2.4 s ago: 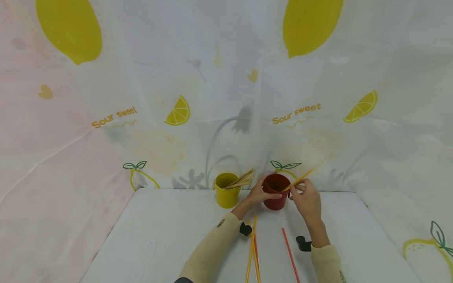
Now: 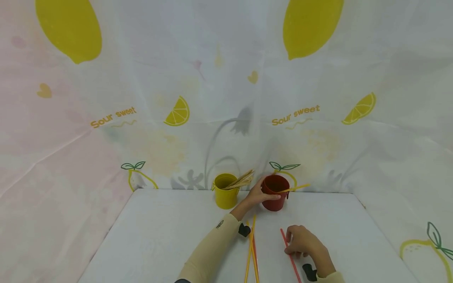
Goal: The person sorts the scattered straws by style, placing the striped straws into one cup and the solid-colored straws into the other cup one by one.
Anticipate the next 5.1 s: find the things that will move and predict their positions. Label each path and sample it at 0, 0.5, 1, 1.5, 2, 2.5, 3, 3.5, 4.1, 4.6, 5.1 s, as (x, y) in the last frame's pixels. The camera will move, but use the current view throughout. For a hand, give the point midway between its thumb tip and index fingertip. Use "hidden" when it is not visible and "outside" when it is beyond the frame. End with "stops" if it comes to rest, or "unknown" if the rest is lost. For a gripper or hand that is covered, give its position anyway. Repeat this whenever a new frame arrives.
red straw: (291, 257) (293, 257) (301, 254) (306, 241) (300, 219) (298, 193) (306, 178) (296, 183) (286, 189) (291, 187) (294, 185)
right hand: (284, 249) (285, 250) (290, 242) (293, 224) (295, 198) (301, 180) (315, 172) (304, 177) (293, 186) (295, 187) (293, 191)

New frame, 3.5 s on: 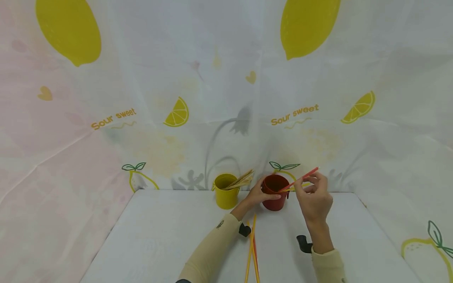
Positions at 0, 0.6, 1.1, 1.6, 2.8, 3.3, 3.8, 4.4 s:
red straw: (295, 182) (286, 189) (291, 186) stops
yellow straw: (251, 250) (251, 250) (251, 250) (251, 250) (251, 250) (251, 250) (252, 251) (260, 252)
right hand: (303, 177) (293, 186) (295, 186) (293, 191) (260, 239) (252, 252) (249, 259) (259, 258)

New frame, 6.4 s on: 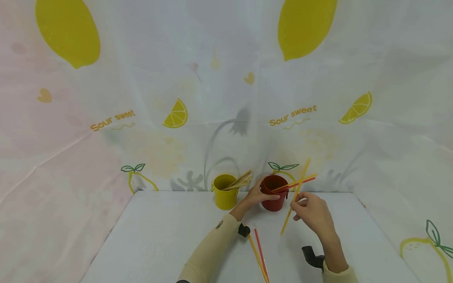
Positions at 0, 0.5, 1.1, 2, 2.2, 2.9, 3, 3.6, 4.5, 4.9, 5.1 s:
yellow straw: (296, 197) (310, 174) (311, 174) (296, 183) stops
right hand: (290, 204) (299, 180) (302, 178) (290, 189) (288, 189) (285, 195) (284, 196) (271, 214) (263, 253) (259, 262) (258, 263)

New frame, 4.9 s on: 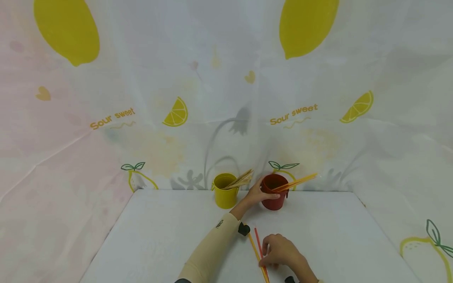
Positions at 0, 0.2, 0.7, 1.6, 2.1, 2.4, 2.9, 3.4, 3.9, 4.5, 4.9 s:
yellow straw: (258, 259) (258, 259) (260, 260) (274, 253) (280, 245) (284, 236) (291, 221) (292, 195) (301, 177) (308, 174) (304, 177)
right hand: (259, 261) (258, 262) (259, 262) (275, 261) (280, 254) (283, 244) (286, 217) (287, 196) (294, 179) stops

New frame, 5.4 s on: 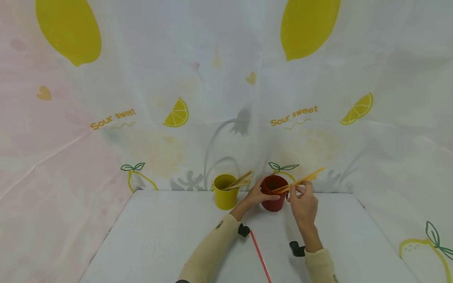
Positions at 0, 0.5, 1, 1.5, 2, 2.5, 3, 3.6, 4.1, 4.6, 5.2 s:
red straw: (260, 257) (260, 257) (260, 257) (260, 257) (260, 257) (260, 257) (260, 257) (260, 257) (260, 257) (263, 257) (270, 256)
right hand: (292, 184) (286, 189) (285, 190) (287, 191) (281, 200) (273, 213) (268, 229) (261, 246) (259, 255) (258, 255) (266, 254)

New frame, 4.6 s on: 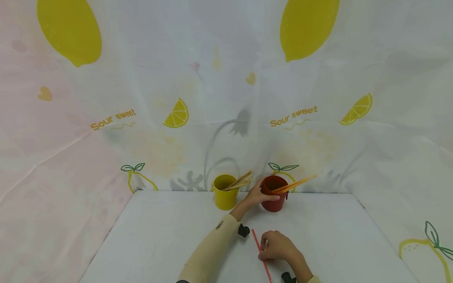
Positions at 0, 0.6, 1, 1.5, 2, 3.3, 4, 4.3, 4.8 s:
red straw: (263, 257) (269, 256) (277, 251) (284, 237) (287, 214) (303, 181) (293, 185) (290, 187) (288, 188)
right hand: (258, 255) (266, 254) (271, 248) (276, 228) (285, 203) (307, 179) (295, 184) (291, 187) (288, 190)

